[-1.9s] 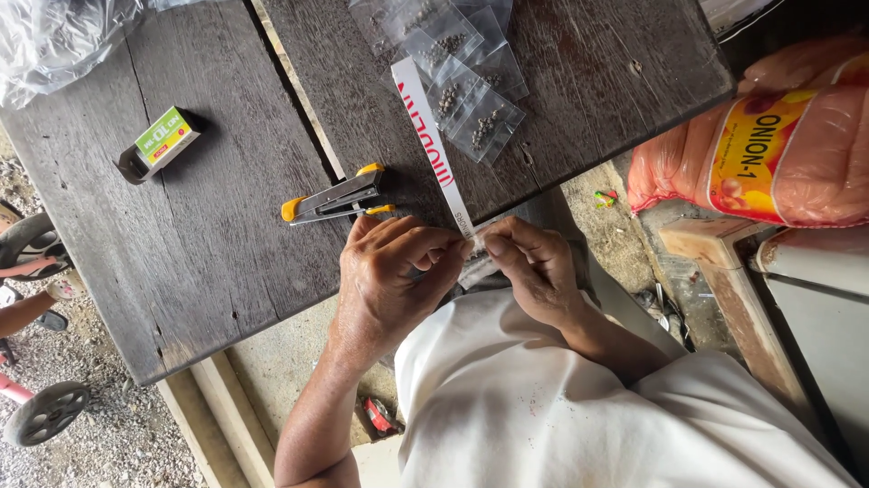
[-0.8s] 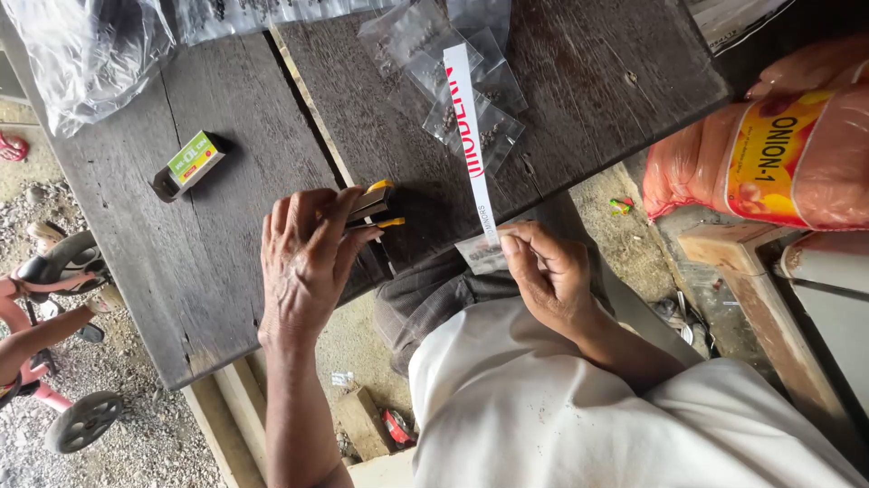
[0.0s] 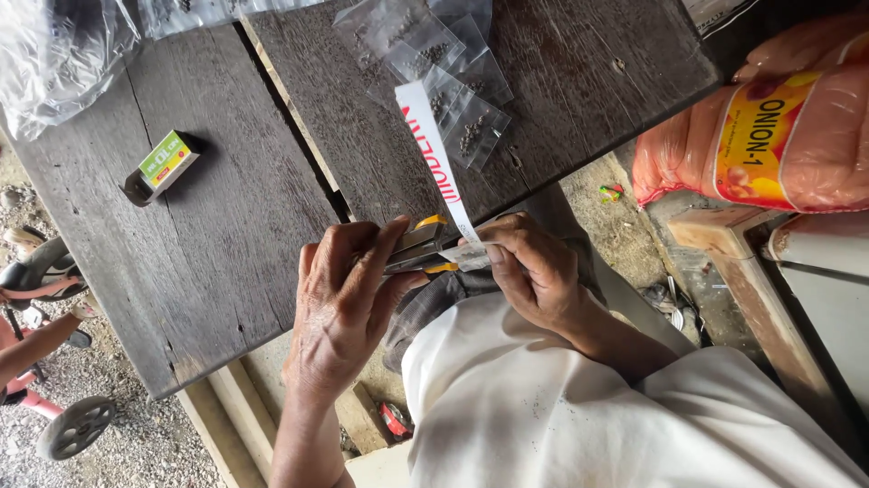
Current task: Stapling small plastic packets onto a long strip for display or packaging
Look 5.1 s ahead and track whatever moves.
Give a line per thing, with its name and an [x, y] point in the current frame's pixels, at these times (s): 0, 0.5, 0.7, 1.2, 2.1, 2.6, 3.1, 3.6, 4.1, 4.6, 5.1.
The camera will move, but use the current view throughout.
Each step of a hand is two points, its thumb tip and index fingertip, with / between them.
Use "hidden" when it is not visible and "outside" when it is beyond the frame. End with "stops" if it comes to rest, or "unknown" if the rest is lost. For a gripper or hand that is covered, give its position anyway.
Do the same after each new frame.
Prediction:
yellow and metal stapler: [414, 249] [433, 250] [436, 250] [436, 250] [372, 242] [326, 218] stops
white paper strip with red lettering: [434, 160] [412, 183] [416, 172] [420, 203] [437, 169] [563, 110] [548, 93] [531, 202] [447, 214] [462, 210] [534, 105]
small clear packet of peppercorns: [467, 253] [467, 262] [467, 262] [471, 263] [476, 265] [518, 225] [503, 235] [492, 277] [497, 314] [500, 317] [529, 252]
small clear packet of peppercorns: [440, 103] [440, 103] [440, 103] [440, 103] [440, 103] [440, 103] [390, 131] [462, 237] [476, 298] [470, 339] [444, 265]
left hand: [421, 277]/[402, 218] [438, 276]/[423, 222] [437, 272]/[425, 223] [435, 268]/[425, 232] [384, 261]/[369, 223] [370, 133]/[341, 114] [380, 154]/[365, 162] [433, 258]/[423, 254] [449, 293]/[480, 289] [461, 339]/[462, 322] [420, 270]/[419, 255]
right hand: [493, 255]/[476, 240] [489, 261]/[474, 253] [488, 260]/[475, 253] [479, 266]/[471, 245] [474, 274]/[473, 230] [533, 216]/[533, 202] [537, 209]/[529, 200] [515, 264]/[500, 265] [503, 280]/[490, 281] [509, 289]/[500, 290] [554, 207]/[539, 208]

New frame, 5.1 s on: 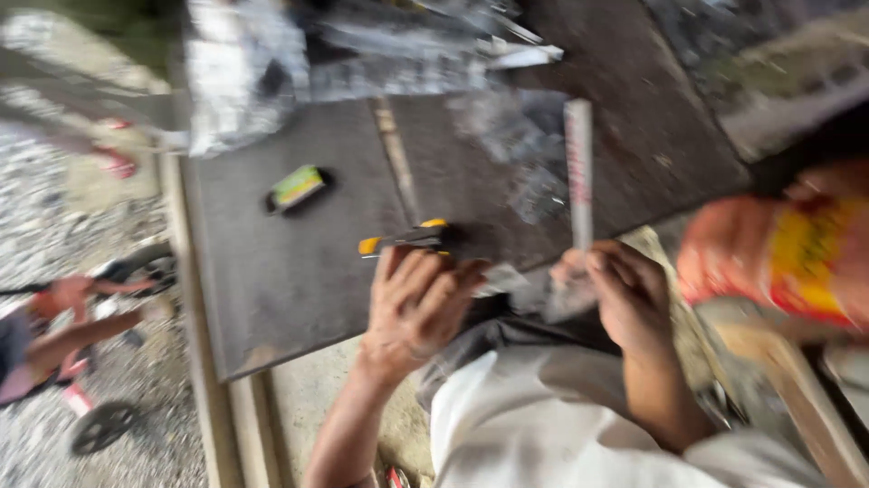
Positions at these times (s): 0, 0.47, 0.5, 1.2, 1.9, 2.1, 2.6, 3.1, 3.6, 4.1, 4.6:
yellow and metal stapler: [407, 240] [407, 240] [407, 240] [407, 240] [407, 240] [407, 240] [407, 240] [407, 240] [419, 242] [485, 271] [504, 269]
white paper strip with red lettering: [581, 176] [525, 183] [528, 182] [514, 213] [502, 212] [503, 210] [493, 205] [496, 217] [517, 218] [486, 244] [483, 263]
small clear packet of peppercorns: [500, 281] [550, 279] [555, 284] [547, 286] [540, 290] [542, 292] [536, 289] [528, 300] [535, 294] [524, 290] [522, 290]
left hand: [480, 282]/[480, 273] [541, 271]/[536, 274] [545, 267]/[540, 265] [549, 263]/[538, 273] [538, 265]/[529, 275] [541, 269]/[529, 276] [532, 268]/[523, 276] [512, 282]/[507, 265] [439, 266]/[418, 216] [489, 299]/[480, 245] [508, 301]/[500, 250]
right hand: [593, 261]/[579, 262] [573, 266]/[557, 275] [572, 264]/[555, 275] [568, 282]/[543, 280] [547, 283]/[539, 273] [550, 281]/[541, 275] [546, 284]/[540, 279] [547, 292]/[544, 285] [551, 283]/[543, 275] [547, 284]/[538, 274] [550, 290]/[531, 281]

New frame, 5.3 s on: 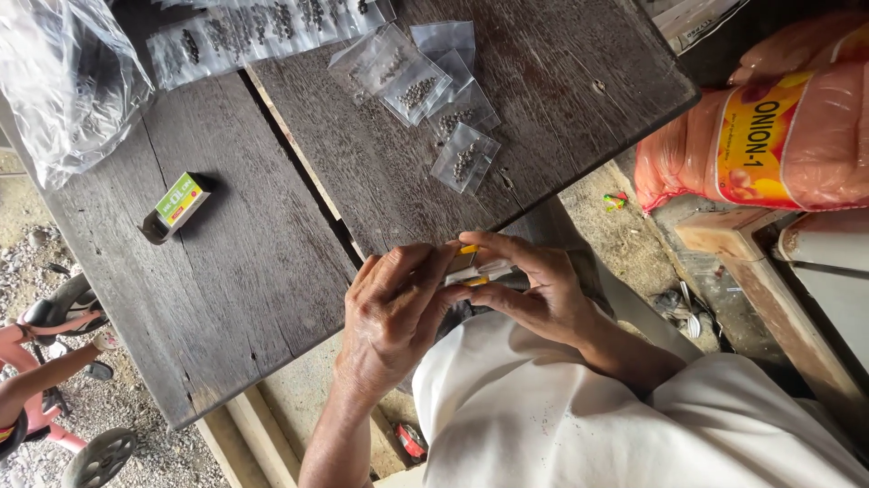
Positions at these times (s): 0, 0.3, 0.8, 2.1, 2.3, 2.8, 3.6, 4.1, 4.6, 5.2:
yellow and metal stapler: [459, 266] [463, 279] [356, 230] [338, 235] [338, 235] [338, 235] [338, 235] [338, 235] [360, 239] [432, 258]
white paper strip with red lettering: [462, 271] [448, 255] [426, 212] [507, 245] [499, 264] [438, 206] [441, 190] [442, 201] [454, 205] [440, 238]
small clear packet of peppercorns: [466, 160] [466, 160] [466, 160] [511, 305] [509, 310] [461, 300] [489, 275] [483, 272] [481, 261] [474, 261]
left hand: [458, 281]/[452, 251] [468, 297]/[457, 278] [370, 251]/[351, 212] [506, 329]/[514, 286] [472, 300]/[497, 278] [422, 304]/[429, 288] [466, 260]/[469, 264] [463, 272]/[459, 261] [388, 270]/[359, 205] [445, 286]/[425, 225]
right hand: [471, 297]/[468, 232] [484, 300]/[478, 256] [483, 282]/[482, 255] [530, 289]/[530, 282] [534, 307]/[524, 297] [511, 251]/[489, 254] [503, 258]/[485, 262] [502, 256]/[490, 265] [507, 251]/[494, 246] [500, 260]/[481, 250]

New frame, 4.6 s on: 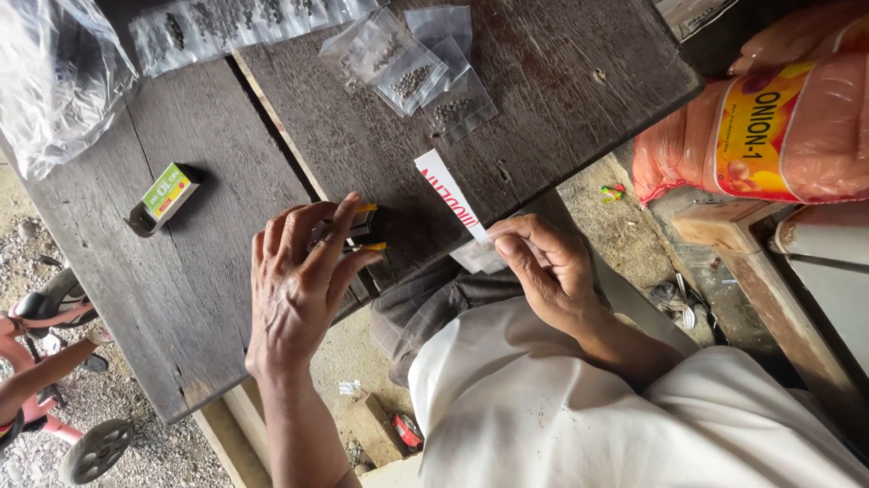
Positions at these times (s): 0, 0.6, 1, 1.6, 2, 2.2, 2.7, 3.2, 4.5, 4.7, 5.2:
yellow and metal stapler: [353, 230] [427, 250] [446, 249] [452, 255] [455, 262] [400, 248] [341, 226] stops
white paper strip with red lettering: [451, 195] [436, 230] [430, 251] [445, 256] [438, 248] [460, 202] [542, 169] [533, 192] [546, 205] [547, 207] [562, 263]
small clear packet of peppercorns: [478, 253] [471, 254] [474, 260] [497, 260] [489, 283] [490, 264] hidden hidden hidden hidden hidden
small clear packet of peppercorns: [411, 79] [411, 79] [411, 79] [411, 79] [411, 79] [411, 79] [411, 79] [420, 128] [363, 136] [332, 126] [492, 269]
small clear packet of peppercorns: hidden hidden hidden hidden hidden hidden hidden [452, 122] [378, 153] [358, 115] [358, 115]
left hand: [383, 262]/[353, 195] [441, 279]/[420, 216] [452, 271]/[442, 218] [456, 269]/[456, 243] [460, 278]/[447, 258] [419, 269]/[404, 223] [362, 102]/[335, 104] [374, 138]/[367, 149] [333, 151]/[341, 143] [310, 150]/[314, 126] [460, 272]/[477, 250]
right hand: [505, 243]/[491, 238] [498, 252]/[478, 242] [491, 260]/[472, 248] [471, 279]/[473, 225] [468, 280]/[464, 235] [487, 265]/[487, 231] [538, 222]/[535, 211] [533, 227]/[525, 218] [523, 244]/[513, 202] [524, 248]/[516, 232] [531, 297]/[522, 291]

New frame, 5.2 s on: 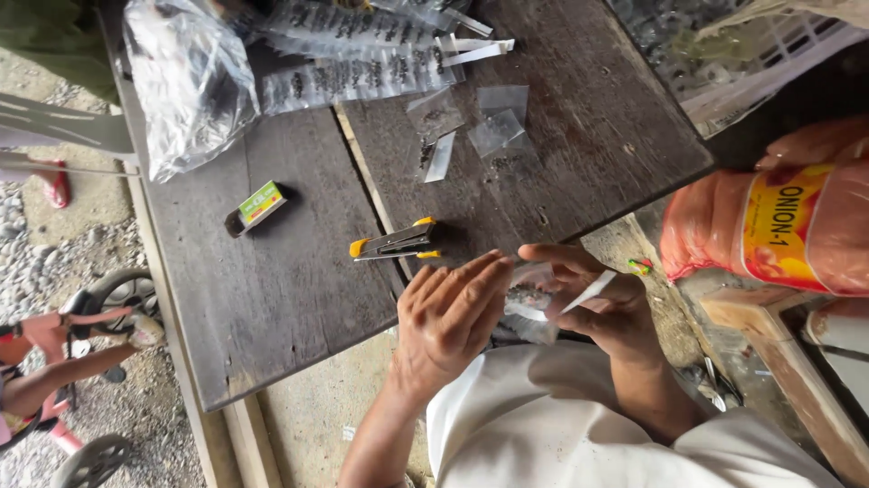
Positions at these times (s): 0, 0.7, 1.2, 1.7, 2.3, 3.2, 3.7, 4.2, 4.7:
white paper strip with red lettering: [588, 291] [561, 270] [544, 274] [505, 274] [535, 239] [486, 232] [481, 232] [469, 242] [489, 280]
small clear packet of peppercorns: [527, 287] [531, 303] [533, 337] [527, 349] [472, 326] [513, 298] [498, 301] stops
left hand: [501, 284]/[518, 265] [518, 326]/[527, 297] [514, 327]/[538, 316] [495, 326]/[511, 333] [449, 340]/[446, 337] [497, 271]/[491, 272] [479, 292]/[477, 292] [484, 274]/[478, 272] [492, 282]/[489, 280]
right hand: [559, 318]/[551, 313] [549, 302]/[555, 303] [551, 319]/[547, 319] [523, 325]/[521, 326] [542, 284]/[533, 289] [526, 319]/[501, 292] [499, 314]/[504, 280] [499, 328]/[496, 282] [514, 288]/[506, 276]

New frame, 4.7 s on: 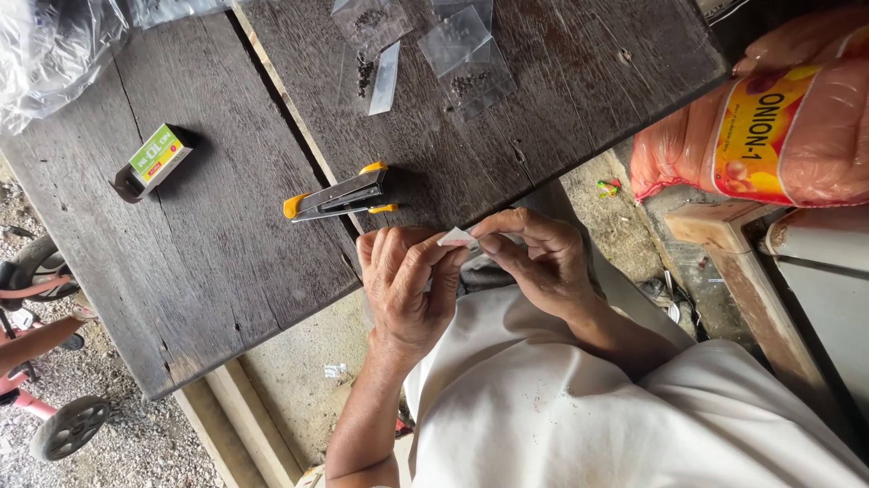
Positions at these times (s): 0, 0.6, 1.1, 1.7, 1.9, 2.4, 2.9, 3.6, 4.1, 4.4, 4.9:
yellow and metal stapler: [339, 195] [339, 195] [361, 191] [431, 228] [444, 230] [454, 234] [465, 244] [369, 221] stops
white paper strip with red lettering: [458, 239] [446, 206] [459, 193] [454, 223] [446, 230] [450, 244] [459, 233] [508, 190] [502, 190] stops
small clear packet of peppercorns: [475, 262] [474, 252] [479, 245] [482, 240] [480, 245] [503, 242] [503, 254] [503, 236] stops
small clear packet of peppercorns: [369, 76] [369, 76] [369, 76] [369, 76] [369, 76] [369, 76] [369, 76] [372, 83] [350, 125] [317, 114] [332, 186]
left hand: [461, 245]/[458, 243] [458, 238]/[454, 236] [381, 218]/[348, 160] [443, 259]/[422, 199] [456, 260]/[441, 202] [452, 253]/[443, 216] [465, 259]/[448, 241] [391, 111]/[359, 99] [337, 139]/[328, 132] [340, 142]/[306, 106] [293, 182]/[293, 179]
right hand: [487, 243]/[477, 230] [486, 240]/[478, 231] [506, 231]/[495, 225] [509, 231]/[495, 224] [503, 238]/[489, 230] [488, 254]/[492, 212] [485, 259]/[481, 214] [512, 233]/[515, 218] [507, 233]/[513, 218] stops

